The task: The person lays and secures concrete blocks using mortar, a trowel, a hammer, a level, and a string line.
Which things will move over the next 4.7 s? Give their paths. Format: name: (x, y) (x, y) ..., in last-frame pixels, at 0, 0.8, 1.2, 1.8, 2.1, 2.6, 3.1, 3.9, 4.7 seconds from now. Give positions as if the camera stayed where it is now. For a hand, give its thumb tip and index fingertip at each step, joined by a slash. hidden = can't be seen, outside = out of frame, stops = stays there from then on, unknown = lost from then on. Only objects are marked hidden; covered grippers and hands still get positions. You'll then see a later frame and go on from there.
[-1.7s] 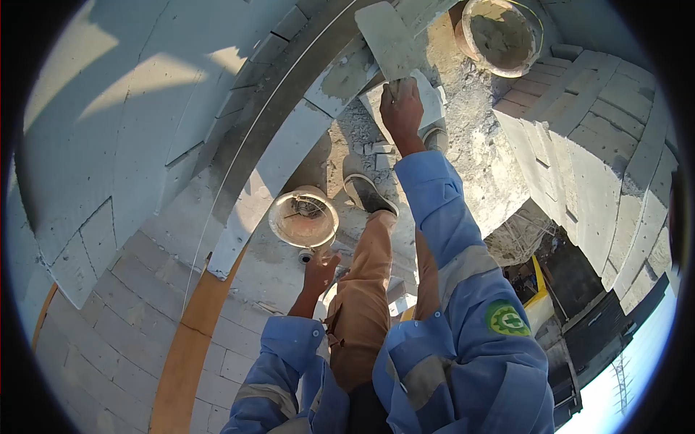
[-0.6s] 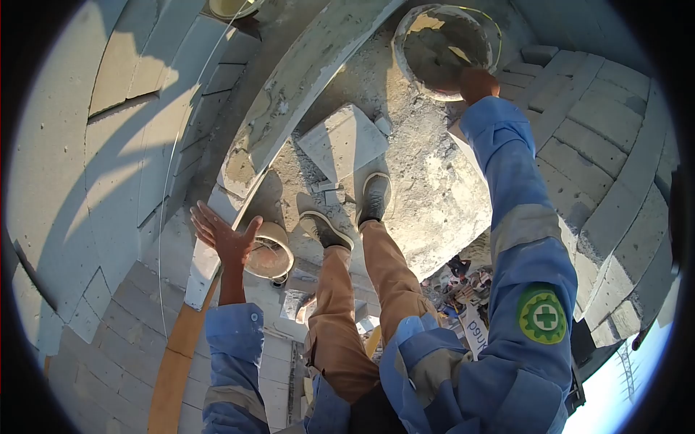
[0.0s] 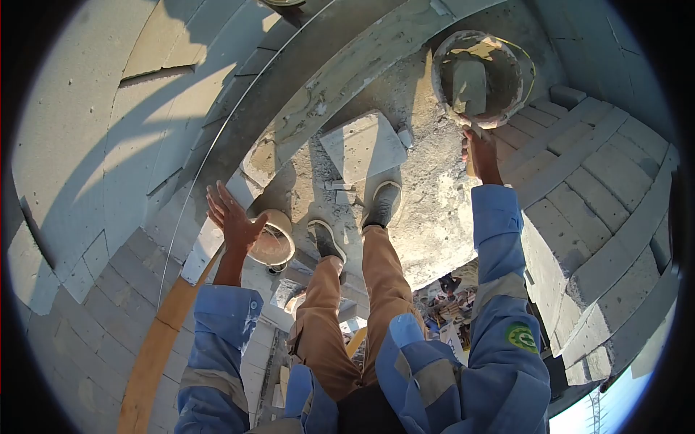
metal trowel with wooden handle: (469, 98) (268, 172) (255, 204) (281, 189) (270, 195) (426, 161) (462, 84) (390, 143) (226, 236)
left hand: (273, 214)/(218, 184) (241, 238)/(194, 222) (236, 250)/(192, 224) unknown
right hand: (465, 129)/(465, 135) (314, 196)/(303, 178) (290, 235)/(282, 217) (289, 225)/(307, 226) (283, 227)/(286, 232) (405, 198)/(413, 200) (462, 106)/(470, 101) (422, 201)/(420, 179) (253, 276)/(256, 256)

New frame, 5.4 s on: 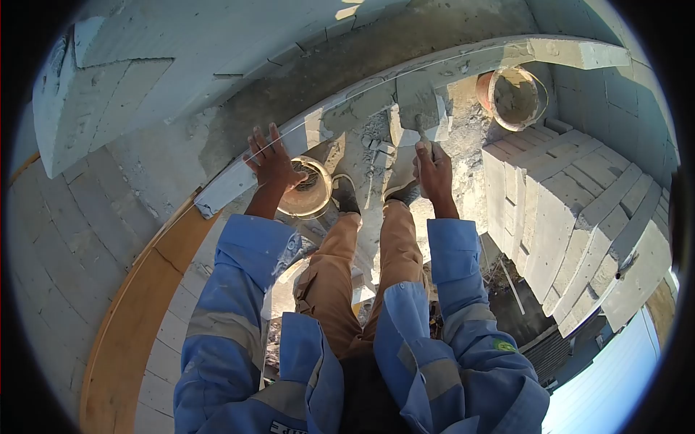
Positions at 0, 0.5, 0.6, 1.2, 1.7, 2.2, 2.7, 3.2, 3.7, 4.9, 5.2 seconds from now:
metal trowel with wooden handle: (418, 111) (410, 110) (447, 96) (447, 104) (511, 97) (511, 102) (526, 72) (472, 70) (444, 86) (351, 150) (380, 120)
left hand: (304, 174)/(270, 124) (303, 176)/(268, 126) (302, 175)/(269, 124) (307, 176)/(272, 132) (394, 245)/(369, 217) (413, 216)/(382, 196) (441, 209)/(407, 196) (421, 219)/(388, 211) (365, 236)/(347, 227) (322, 245)/(308, 238) (319, 244)/(307, 236)
right hand: (415, 144)/(411, 151) (414, 148)/(419, 150) (446, 131)/(445, 139) (456, 143)/(453, 143) (506, 107)/(507, 115) (510, 127)/(508, 128) (537, 97)/(539, 85) (487, 100)/(484, 81) (454, 125)/(459, 112) (373, 177)/(379, 179) (391, 151)/(391, 161)

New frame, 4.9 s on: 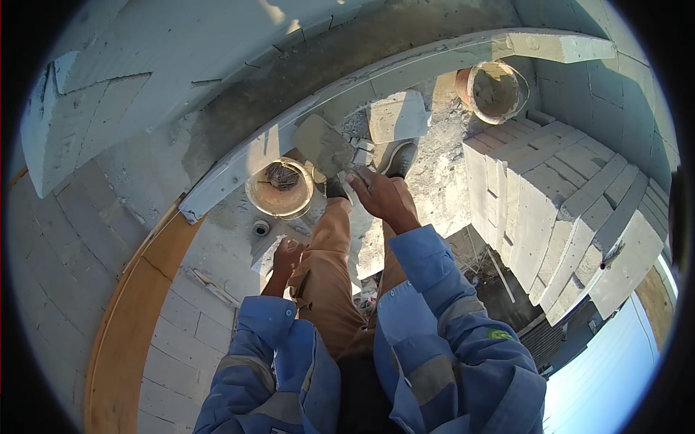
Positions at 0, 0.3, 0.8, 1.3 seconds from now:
metal trowel with wooden handle: (327, 152) (355, 121) (386, 107) (496, 71)
left hand: (305, 245)/(291, 238) (302, 243)/(290, 236) (304, 237)/(293, 230) (325, 230)/(309, 225)
right hand: (349, 178)/(356, 178) (367, 151)/(367, 160) (396, 145)/(406, 144) (500, 88)/(496, 102)

